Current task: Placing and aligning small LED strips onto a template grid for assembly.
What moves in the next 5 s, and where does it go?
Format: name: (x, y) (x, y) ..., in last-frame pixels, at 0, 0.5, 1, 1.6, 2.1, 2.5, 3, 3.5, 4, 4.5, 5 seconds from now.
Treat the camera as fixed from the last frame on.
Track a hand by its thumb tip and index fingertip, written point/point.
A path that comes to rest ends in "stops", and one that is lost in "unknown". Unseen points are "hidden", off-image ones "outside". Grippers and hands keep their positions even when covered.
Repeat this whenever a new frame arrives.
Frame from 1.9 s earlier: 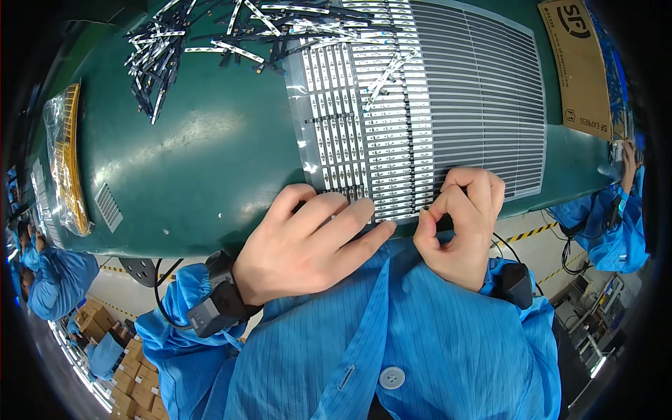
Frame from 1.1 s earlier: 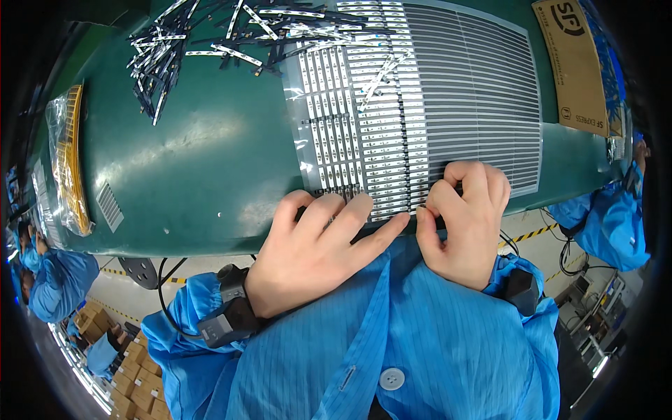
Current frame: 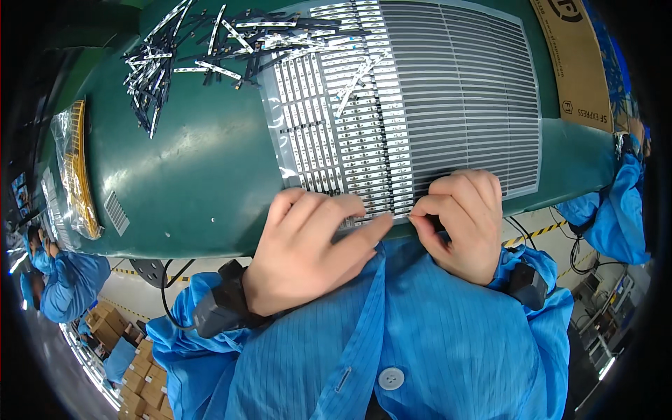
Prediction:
white LED strip: (386, 218) (388, 219) (386, 219) (382, 222) (382, 222) (382, 222) (384, 220) (384, 220) (377, 221) (374, 229) (371, 233)
left hand: (355, 243)/(381, 219) (357, 227)/(363, 220) (357, 223)/(361, 219) (341, 232)/(349, 207) (343, 247)/(363, 232) (352, 245)/(375, 230) (347, 250)/(381, 230) (344, 249)/(379, 228) (348, 249)/(383, 227) (351, 252)/(377, 231) (347, 251)/(368, 236)
right hand: (417, 216)/(424, 210) (419, 214)/(424, 207) (416, 215)/(421, 207) (429, 220)/(425, 206) (428, 220)/(425, 205) (431, 219)/(426, 203) (425, 223)/(422, 209) (423, 224)/(430, 219) (412, 232)/(418, 230) (401, 261)/(412, 251) (394, 265)/(402, 258)

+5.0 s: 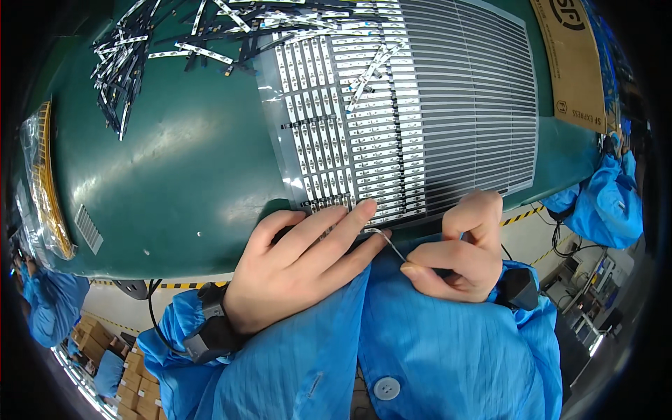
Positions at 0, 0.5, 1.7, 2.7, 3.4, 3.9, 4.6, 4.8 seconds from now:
white LED strip: (387, 239) (394, 242) (391, 226) (392, 223) (393, 223) (393, 224) (396, 221) (397, 218)
left hand: (349, 256)/(371, 238) (346, 264)/(367, 250) (343, 257)/(364, 240) (337, 255)/(364, 236) (337, 254)/(359, 230) (357, 260)/(386, 226) (354, 249)/(357, 221) (361, 255)/(357, 236)
right hand: (401, 268)/(413, 261) (416, 250)/(433, 244) (412, 234)/(428, 231) (410, 229)/(427, 227) (410, 221)/(428, 222) (416, 210)/(427, 212) (400, 221)/(407, 215) (406, 234)/(409, 224)

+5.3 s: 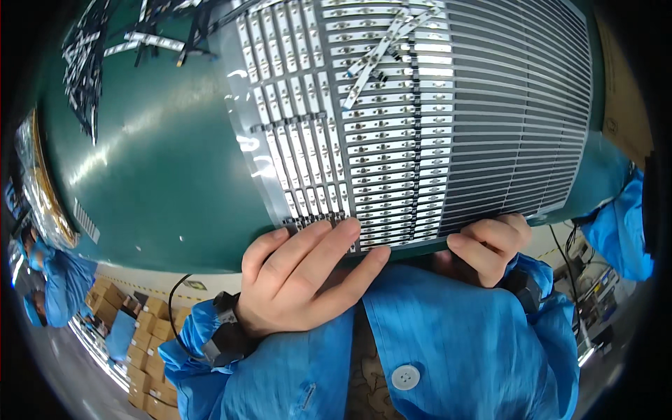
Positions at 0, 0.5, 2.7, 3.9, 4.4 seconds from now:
white LED strip: (410, 243) (403, 242) (392, 256) stops
right hand: (434, 235)/(438, 238) (441, 237)/(433, 232) outside (427, 54)/(381, 12) (406, 46)/outside

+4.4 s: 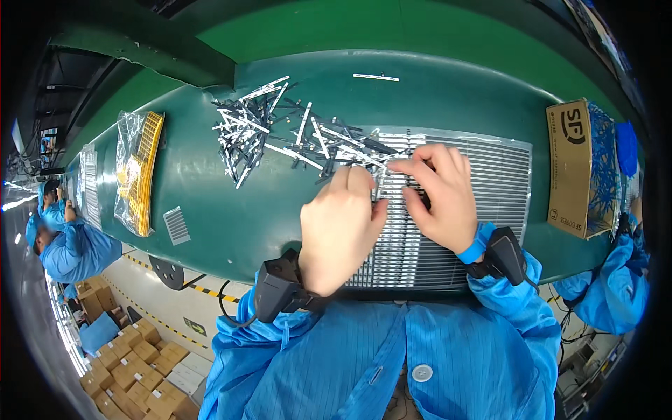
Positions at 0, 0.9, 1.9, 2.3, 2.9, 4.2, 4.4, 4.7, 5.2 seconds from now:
white LED strip: hidden hidden (456, 208) (455, 215) (449, 213) (426, 235) (412, 202) (403, 190) (412, 162)
blue backing film: hidden hidden hidden hidden hidden (468, 211) (600, 194) (588, 193) hidden
left hand: (377, 198)/(367, 189) (352, 186)/(347, 149) (425, 207)/(441, 200) (437, 220)/(447, 209) (430, 219)/(441, 207) (425, 239)/(436, 229) (412, 226)/(420, 214) (405, 205)/(413, 184) (398, 177)/(424, 153)
right hand: (414, 191)/(397, 169) (421, 233)/(427, 179) (481, 206)/(470, 215) (463, 219)/(471, 215) (469, 219)/(472, 204) (501, 222)/(506, 212) (613, 196)/(614, 196) (601, 188)/(602, 188) (615, 193)/(609, 185)

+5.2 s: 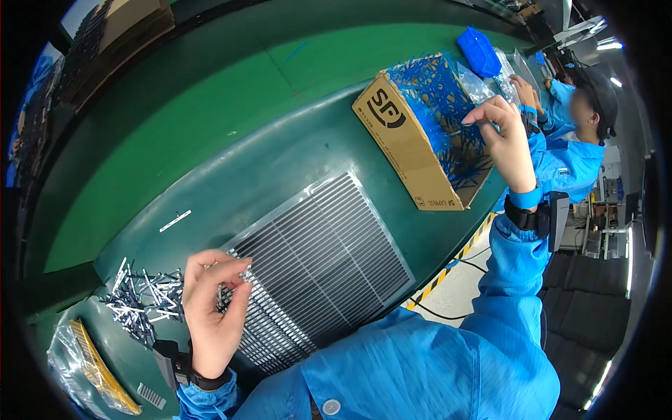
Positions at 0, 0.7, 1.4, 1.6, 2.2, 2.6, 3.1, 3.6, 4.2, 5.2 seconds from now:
white LED strip: (242, 275) (246, 277) (243, 280) (255, 280) (250, 261) (257, 241) stops
left hand: (242, 291)/(242, 266) (248, 297)/(242, 268) (244, 297)/(241, 270) (252, 293)/(262, 272) (237, 289)/(228, 264) (242, 284)/(239, 264) (249, 283)/(246, 264) (252, 282)/(247, 266) (251, 284)/(247, 266) (250, 289)/(257, 263)
right hand: (482, 120)/(471, 117) (491, 185)/(467, 175) (519, 169)/(504, 162) (397, 242)/(393, 232) (293, 270)/(293, 257) (297, 238)/(306, 233) (294, 240)/(302, 233) (294, 239)/(301, 231) (298, 241)/(304, 232) (295, 232)/(295, 223)

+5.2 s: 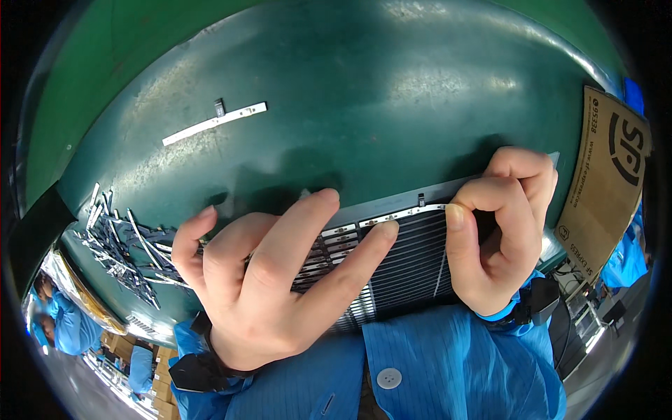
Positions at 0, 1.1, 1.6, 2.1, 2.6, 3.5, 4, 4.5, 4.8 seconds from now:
white LED strip: hidden hidden hidden hidden (337, 318) (402, 406) (432, 353) (413, 324) (409, 340)
left hand: (330, 259)/(367, 235) (276, 281)/(295, 273) (284, 264)/(276, 263) (282, 254)/(278, 270) (329, 322)/(314, 296) (378, 390)/(398, 384) (361, 357)/(371, 361) (374, 331)/(386, 267) (375, 340)/(398, 307)
right hand: (451, 209)/(464, 201) (446, 207)/(454, 199) (448, 182)/(476, 175) (460, 168)/(481, 156) (442, 291)/(445, 290) (426, 343)/(425, 355) (465, 312)/(472, 328) (454, 323)/(456, 336) (450, 331)/(448, 346)

